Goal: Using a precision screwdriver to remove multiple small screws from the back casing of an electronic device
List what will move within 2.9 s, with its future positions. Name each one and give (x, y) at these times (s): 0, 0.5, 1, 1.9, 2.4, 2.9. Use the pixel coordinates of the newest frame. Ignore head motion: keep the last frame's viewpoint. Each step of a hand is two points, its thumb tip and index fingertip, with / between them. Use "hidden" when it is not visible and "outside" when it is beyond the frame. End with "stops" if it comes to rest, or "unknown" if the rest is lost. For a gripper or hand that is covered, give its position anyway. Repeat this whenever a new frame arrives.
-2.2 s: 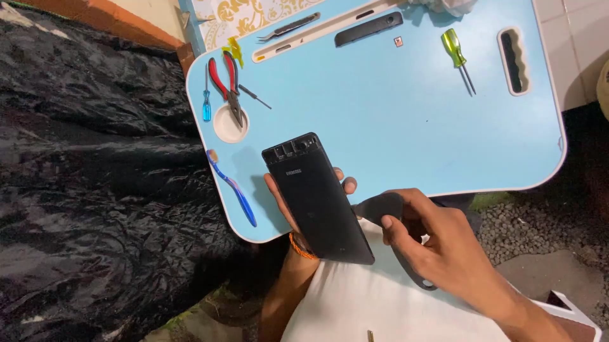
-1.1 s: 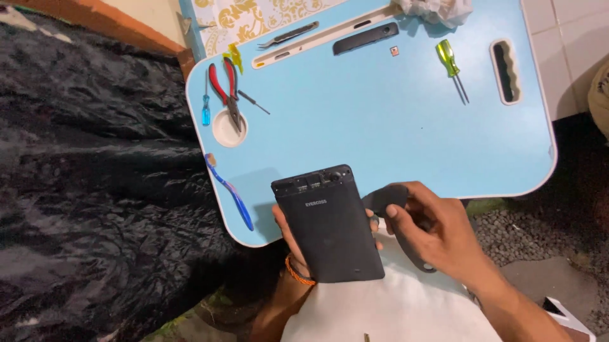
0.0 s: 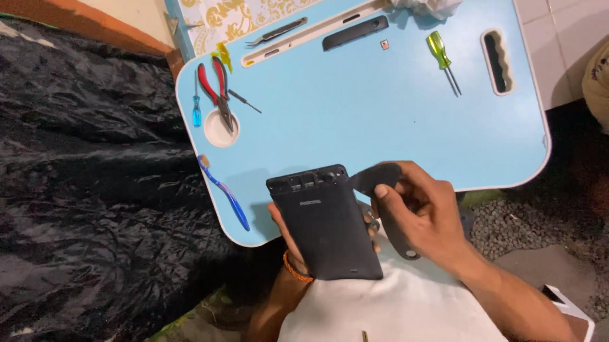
black plastic pry spatula: (388, 205) (388, 196) (421, 202) (397, 226) (390, 214) (386, 200)
left hand: (269, 208)/(351, 203) (268, 215)/(351, 209) (272, 211)/(357, 204) (278, 207)/(367, 202) (277, 209)/(367, 204) (276, 216)/(367, 207)
right hand: (382, 188)/(372, 179) (378, 179)/(367, 168) (411, 188)/(403, 176) (384, 212)/(382, 217) (381, 201)/(367, 200) (373, 188)/(356, 184)

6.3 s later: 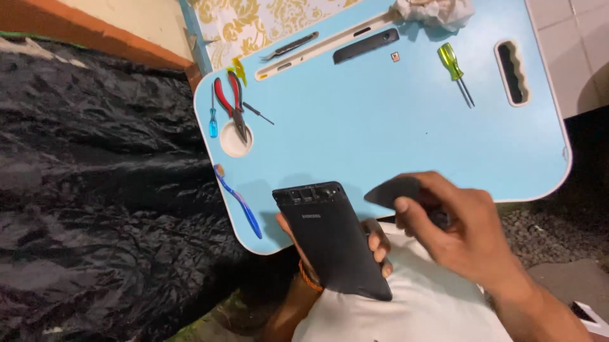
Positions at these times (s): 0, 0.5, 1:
black plastic pry spatula: (411, 201) (399, 212) (417, 159)
right hand: (401, 203)/(395, 190) (389, 212)/(380, 199) (408, 152)/(407, 144)

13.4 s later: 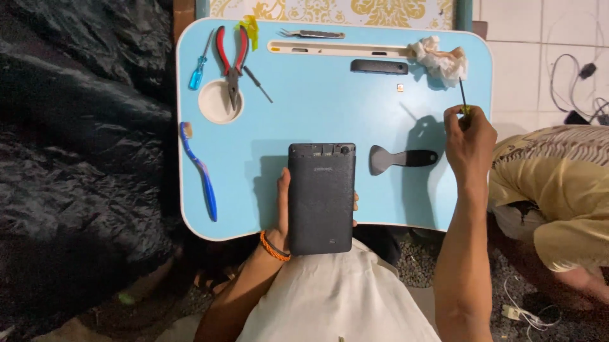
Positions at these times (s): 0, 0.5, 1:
green-handled precision screwdriver: (465, 106) (468, 102) (488, 110)
right hand: (454, 111)/(454, 123) (458, 107)/(458, 111) (477, 113)/(471, 112)

